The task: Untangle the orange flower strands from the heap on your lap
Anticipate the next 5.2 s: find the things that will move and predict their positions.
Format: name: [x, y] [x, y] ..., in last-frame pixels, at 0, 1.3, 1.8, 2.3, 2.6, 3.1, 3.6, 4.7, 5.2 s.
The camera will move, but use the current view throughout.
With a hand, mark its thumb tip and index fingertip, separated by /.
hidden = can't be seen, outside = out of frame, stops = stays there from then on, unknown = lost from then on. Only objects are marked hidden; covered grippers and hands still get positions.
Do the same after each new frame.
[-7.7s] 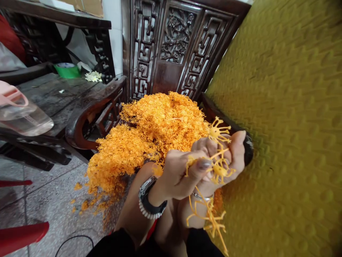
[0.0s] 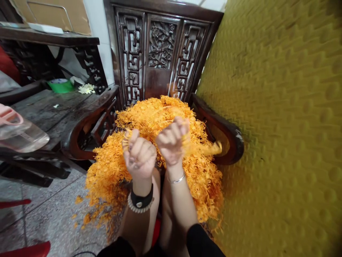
orange plastic flower strand: [184, 139] [172, 143] [177, 139] [195, 140] [200, 153] [200, 150] [194, 167] [201, 143] [192, 141]
handful of orange flower pieces: hidden hidden [158, 143] [175, 153] [169, 161] [168, 149] [172, 152] [157, 147] [166, 155]
right hand: [177, 120]/[168, 135] [165, 132]/[151, 124] [173, 121]/[166, 128] [226, 119]/[197, 128] [210, 120]/[192, 125] [216, 124]/[193, 137] [182, 132]/[168, 150] [213, 115]/[204, 138] [177, 133]/[196, 147]

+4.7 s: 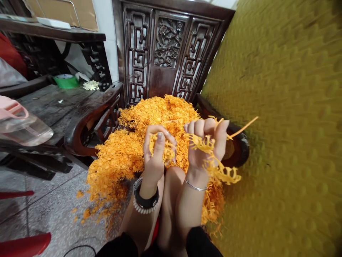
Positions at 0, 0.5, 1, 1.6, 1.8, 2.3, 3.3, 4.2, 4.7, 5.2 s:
orange plastic flower strand: [208, 146] [199, 144] [179, 144] [172, 140] [167, 144] [166, 150] [190, 133] [204, 125] [201, 134] [199, 131]
handful of orange flower pieces: [161, 148] [171, 157] [159, 146] [145, 145] [145, 147] [141, 153] [148, 144] [149, 143] [155, 152] [149, 149]
left hand: [161, 133]/[168, 137] [183, 174]/[182, 149] [169, 133]/[168, 150] [148, 129]/[151, 139] [147, 130]/[152, 139] [147, 138]/[150, 149] [156, 135]/[166, 127] [152, 129]/[158, 140] [170, 140]/[167, 156] [158, 134]/[163, 145]
right hand: [223, 118]/[210, 141] [183, 135]/[203, 150] [173, 145]/[175, 150] [161, 133]/[164, 152] [164, 131]/[164, 152] [176, 135]/[167, 159] [188, 128]/[182, 146] [179, 130]/[170, 131] [172, 138]/[169, 135] [203, 119]/[195, 116]

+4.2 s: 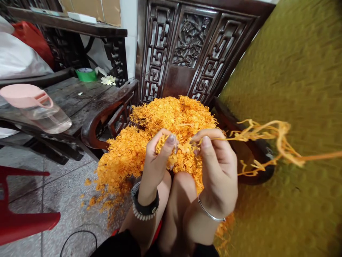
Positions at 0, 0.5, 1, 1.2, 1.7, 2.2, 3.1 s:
orange plastic flower strand: [238, 139] [232, 148] [228, 144] [221, 147] [214, 147] [206, 157] [203, 141]
handful of orange flower pieces: [167, 148] [172, 159] [167, 155] [175, 155] [179, 154] [175, 161] [179, 150]
left hand: [173, 134]/[176, 146] [191, 149]/[185, 165] [179, 141]/[181, 152] [173, 135]/[183, 153] [199, 148]/[199, 154] [193, 154]/[189, 170] [196, 148]/[191, 152]
right hand: [203, 139]/[194, 140] [195, 148]/[191, 144] [234, 130]/[225, 126] [235, 132]/[222, 139] [226, 140]/[199, 141] [201, 147]/[205, 167] [198, 128]/[199, 146]

